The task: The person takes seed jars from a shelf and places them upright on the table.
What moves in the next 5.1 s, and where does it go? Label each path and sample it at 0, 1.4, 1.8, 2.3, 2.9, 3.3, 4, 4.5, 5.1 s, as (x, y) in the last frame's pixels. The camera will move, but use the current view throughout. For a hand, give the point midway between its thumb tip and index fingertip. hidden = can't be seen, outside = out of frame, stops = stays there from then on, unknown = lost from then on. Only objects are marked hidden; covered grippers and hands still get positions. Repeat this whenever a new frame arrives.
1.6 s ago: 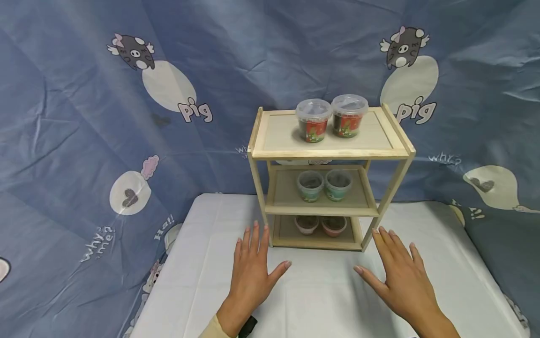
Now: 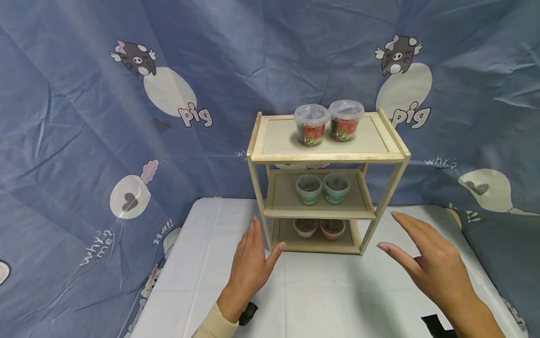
left hand: (263, 231) (256, 211) (258, 209) (258, 206) (259, 206) (261, 212) (258, 208) stops
right hand: (383, 231) (414, 187) (410, 170) (405, 151) (395, 128) (381, 120) (357, 118) (344, 117) (340, 118)

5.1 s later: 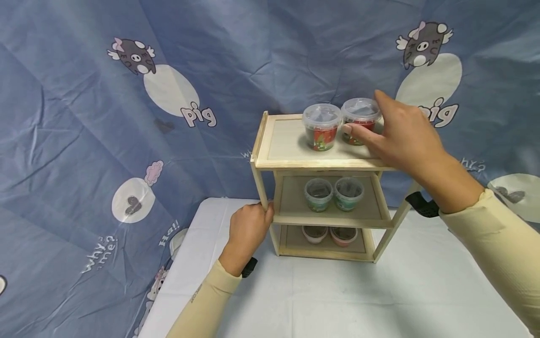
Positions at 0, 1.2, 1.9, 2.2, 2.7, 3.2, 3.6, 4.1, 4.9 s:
red-labeled seed jar with clear lid: (359, 121) (369, 121) (382, 122) (385, 123) (392, 129) (406, 142) (410, 165) (427, 189) (450, 224)
right hand: (354, 118) (359, 114) (374, 116) (376, 118) (382, 125) (394, 140) (400, 164) (415, 189) (442, 221)

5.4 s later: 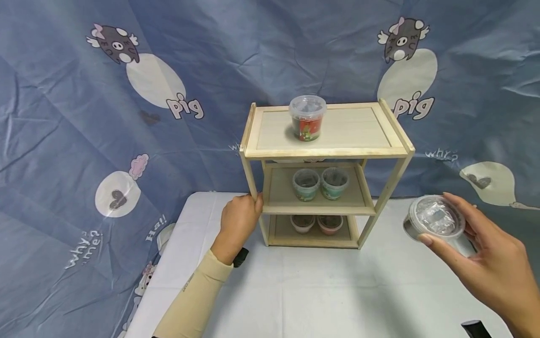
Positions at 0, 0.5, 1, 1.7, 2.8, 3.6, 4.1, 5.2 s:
red-labeled seed jar with clear lid: (434, 218) (439, 228) (445, 240) (439, 260) (417, 276) (411, 290) (408, 293) (404, 298)
right hand: (426, 216) (431, 226) (437, 237) (433, 253) (406, 271) (402, 284) (399, 289) (395, 292)

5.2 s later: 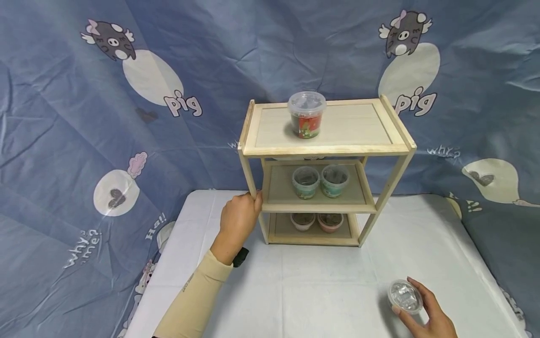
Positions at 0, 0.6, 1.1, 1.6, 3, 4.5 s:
red-labeled seed jar with clear lid: (404, 297) (404, 299) (403, 301) (403, 302) (399, 309) (399, 309)
right hand: (395, 290) (395, 292) (394, 295) (394, 298) (408, 295) (391, 242)

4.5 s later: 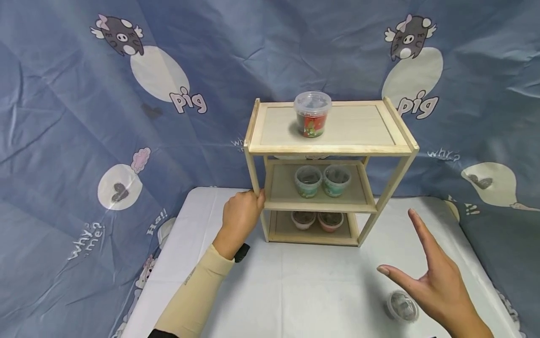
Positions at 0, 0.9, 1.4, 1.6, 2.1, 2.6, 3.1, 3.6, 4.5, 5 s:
right hand: (392, 241) (369, 217) (355, 189) (350, 178) (349, 169) (343, 148) (336, 132) (326, 112) (309, 103) (304, 102)

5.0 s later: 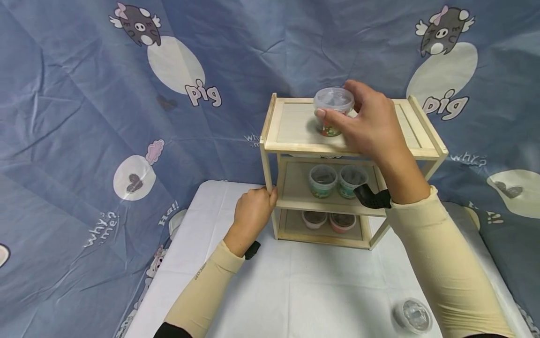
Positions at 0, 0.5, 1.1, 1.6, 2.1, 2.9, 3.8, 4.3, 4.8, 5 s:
red-labeled seed jar with clear lid: (332, 111) (333, 111) (336, 108) (345, 106) (367, 109) (415, 147) (418, 187) (417, 207) (410, 220) (409, 224)
right hand: (326, 99) (324, 100) (326, 96) (335, 96) (359, 103) (404, 143) (408, 188) (407, 207) (400, 220) (400, 223)

